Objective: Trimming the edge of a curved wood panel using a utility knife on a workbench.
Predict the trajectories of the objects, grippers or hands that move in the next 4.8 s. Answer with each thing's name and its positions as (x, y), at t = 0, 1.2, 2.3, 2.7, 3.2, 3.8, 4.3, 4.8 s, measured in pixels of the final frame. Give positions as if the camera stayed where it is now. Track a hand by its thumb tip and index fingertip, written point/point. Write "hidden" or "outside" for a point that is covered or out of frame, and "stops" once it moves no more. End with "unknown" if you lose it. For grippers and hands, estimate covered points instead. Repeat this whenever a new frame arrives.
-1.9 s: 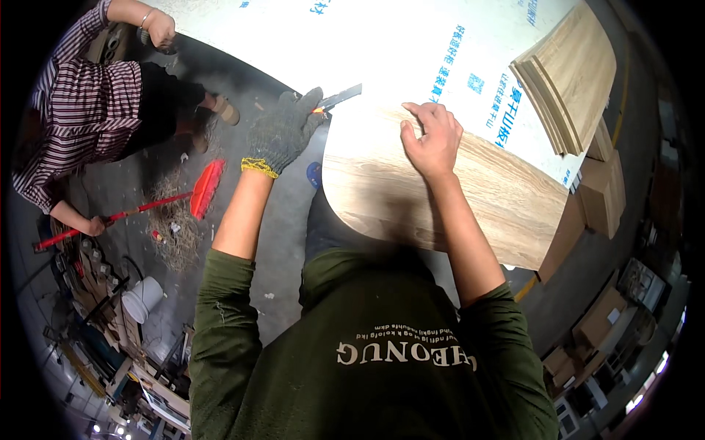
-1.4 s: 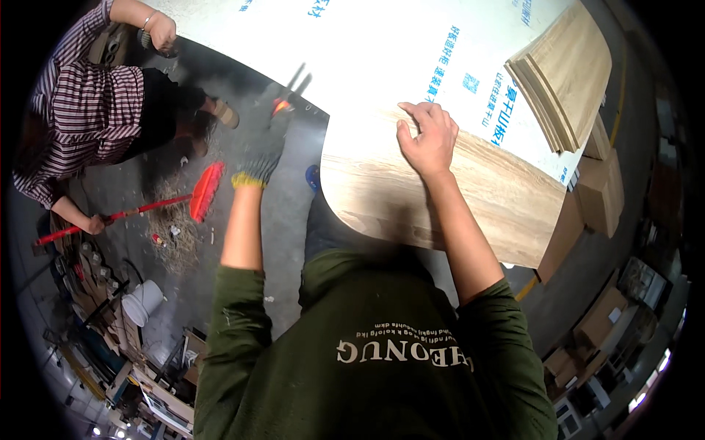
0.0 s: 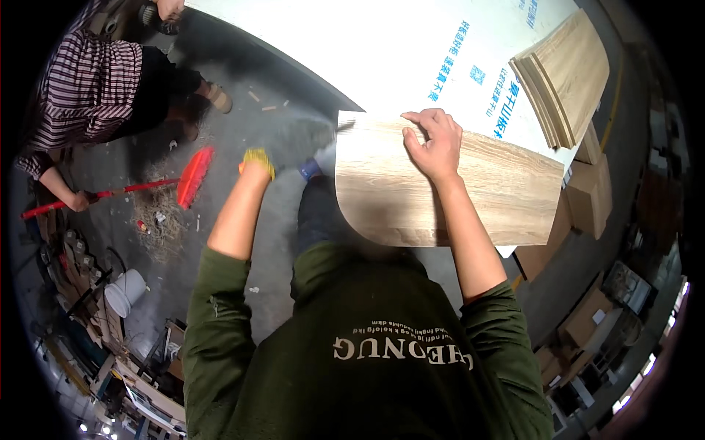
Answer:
curved wood panel: (443, 185) (441, 176) (449, 143) (445, 151) (447, 146) (450, 158) (457, 151) (457, 154)
orange utility knife: (308, 139) (319, 192) (320, 159) (300, 148) (306, 131) (308, 147) (305, 115) (298, 136)
left hand: (337, 137)/(320, 138) (336, 185)/(350, 164) (347, 124)/(336, 117) (330, 130)/(321, 115) (333, 132)/(327, 125) (333, 131)/(326, 132) (338, 129)/(323, 123) (331, 141)/(315, 128)
right hand: (407, 132)/(407, 120) (411, 130)/(419, 120) (404, 113)/(420, 84) (394, 139)/(410, 110) (390, 194)/(420, 146) (395, 203)/(409, 154) (425, 209)/(437, 173) (431, 210)/(447, 177)

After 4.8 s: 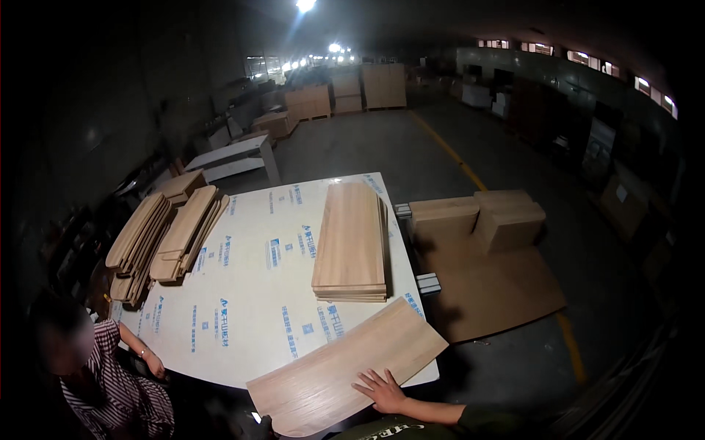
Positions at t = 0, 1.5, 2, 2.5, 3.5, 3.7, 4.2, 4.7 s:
curved wood panel: (348, 368) (311, 385) (318, 385) (327, 387) (354, 380) stops
orange utility knife: (259, 420) (281, 420) outside (274, 439) (265, 424) (269, 428) (269, 426) (268, 433)
left hand: (273, 414)/(267, 413) (276, 410)/(277, 404) (293, 439)/(292, 423) (285, 435)/(294, 423) (276, 413)/(278, 401) (275, 423)/(276, 410) stops
right hand: (374, 405)/(353, 384) (347, 392)/(314, 393) (357, 394)/(322, 395) (367, 406)/(330, 403) (379, 420)/(342, 413) stops

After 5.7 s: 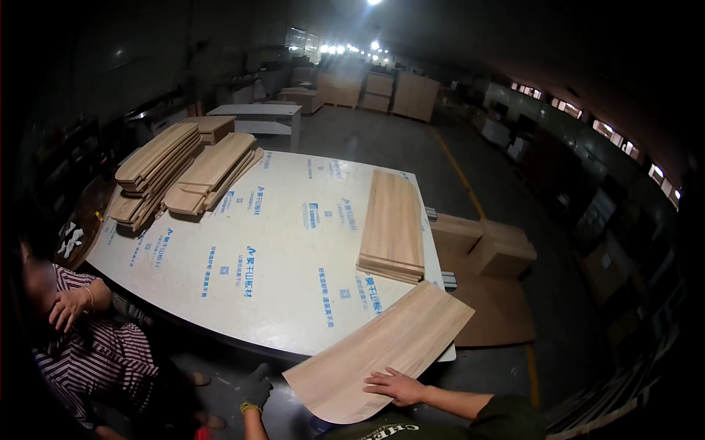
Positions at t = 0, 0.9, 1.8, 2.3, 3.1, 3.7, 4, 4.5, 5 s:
curved wood panel: (380, 354) (352, 363) (356, 362) (351, 356) (335, 354) (336, 350) (334, 350) (341, 345) (336, 347)
orange utility knife: (257, 387) (251, 379) (265, 387) (291, 414) (259, 419) (272, 416) (329, 425) (312, 406) (336, 406)
left hand: (265, 382)/(265, 369) (261, 362)/(260, 349) (280, 373)/(276, 361) (285, 395)/(279, 387) (290, 409)/(286, 395) (286, 401)/(279, 389) (340, 406)/(333, 401) (286, 389)/(271, 386) (328, 393)/(316, 381)
right hand: (392, 397)/(363, 388) (348, 348)/(344, 324) (351, 346)/(346, 324) (340, 340)/(340, 320) (321, 333)/(323, 315) (321, 332)/(324, 314) (317, 333)/(320, 313) (387, 325)/(380, 301) (382, 331)/(375, 306)

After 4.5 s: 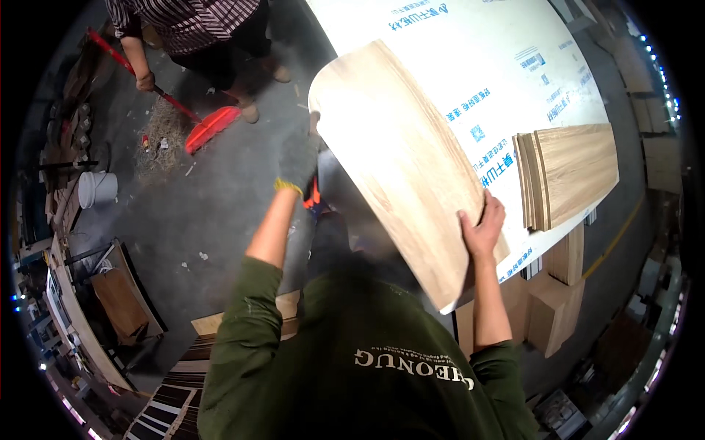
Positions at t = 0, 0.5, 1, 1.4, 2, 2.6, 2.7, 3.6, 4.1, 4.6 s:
curved wood panel: (410, 167) (404, 161) (412, 158) (401, 119) (393, 124) (388, 129) (400, 129) (399, 112) (394, 120) (398, 110)
orange utility knife: (313, 174) (327, 200) (319, 148) (333, 148) (334, 216) (343, 268) (331, 221) (300, 106) (308, 128) (343, 279)
left hand: (314, 134)/(308, 119) (339, 181)/(346, 160) (328, 134)/(333, 115) (346, 133)/(354, 116) (355, 202)/(361, 180) (375, 260)/(384, 243) (358, 212)/(373, 193) (318, 92)/(326, 71) (331, 104)/(342, 87) (396, 285)/(405, 264)
right hand: (462, 212)/(487, 190) (452, 208)/(479, 185) (455, 257)/(476, 230) (432, 200)/(455, 175) (432, 198)/(454, 174) (429, 198)/(451, 175) (431, 199)/(453, 174) (436, 206)/(456, 181) (435, 205)/(455, 181) (433, 193)/(453, 172)

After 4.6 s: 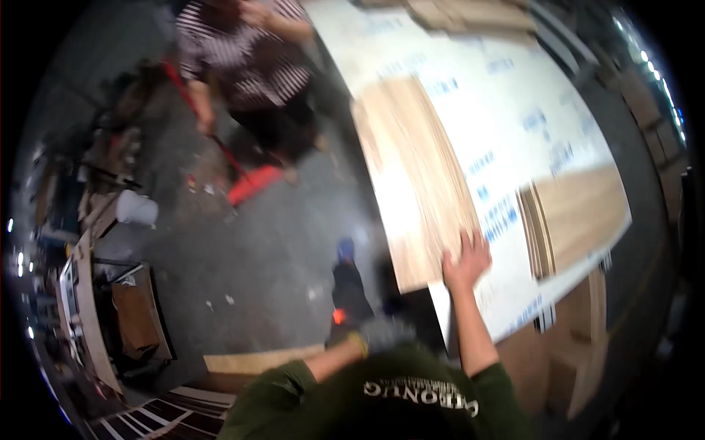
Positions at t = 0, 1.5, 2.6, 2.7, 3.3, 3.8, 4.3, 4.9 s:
curved wood panel: (416, 178) (420, 157) stops
orange utility knife: (358, 324) (319, 165) (348, 150) (347, 154) (346, 154) (350, 149) (343, 149) (321, 152)
left hand: (407, 333)/(416, 315) (327, 134)/(334, 138) (360, 156)/(357, 157) (360, 158)/(357, 162) (359, 160)/(362, 163) (361, 159)/(370, 157) (358, 153)/(365, 154) (337, 132)/(338, 138)
right hand: (445, 252)/(463, 232) (366, 180)/(374, 169) (363, 162)/(366, 157) (365, 165)/(362, 164) (391, 169)/(383, 178) (380, 164)/(380, 166) (407, 162)/(412, 160) (422, 196)/(425, 198)

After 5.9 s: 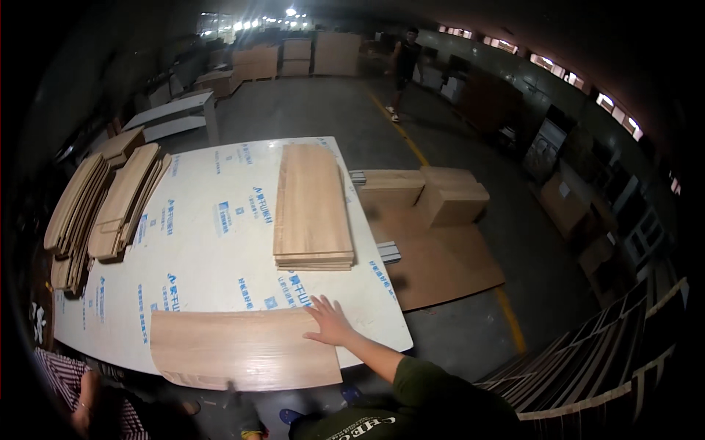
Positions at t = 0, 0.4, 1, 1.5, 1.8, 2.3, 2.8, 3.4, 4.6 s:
curved wood panel: (245, 350) (244, 346) (248, 350) (244, 358) (246, 355) (241, 339) (261, 329) (265, 332) (277, 334)
orange utility knife: (247, 418) (197, 396) (251, 405) (350, 430) outside (239, 438) (161, 368) (163, 364) (157, 366)
left hand: (246, 400)/(233, 382) (195, 383)/(183, 367) (248, 400)/(236, 376) (362, 413)/(360, 399) (306, 438)/(294, 430) (232, 426)/(226, 418) (154, 352)/(153, 346) (154, 346)/(155, 343) (149, 343)/(151, 344)
right hand: (306, 335)/(308, 306) (311, 342)/(305, 320) (315, 341)/(308, 321) (311, 343)/(303, 321) (315, 395)/(298, 365) (249, 391)/(227, 374) (295, 375)/(270, 364) (184, 351)/(184, 322) (322, 367)/(344, 343)

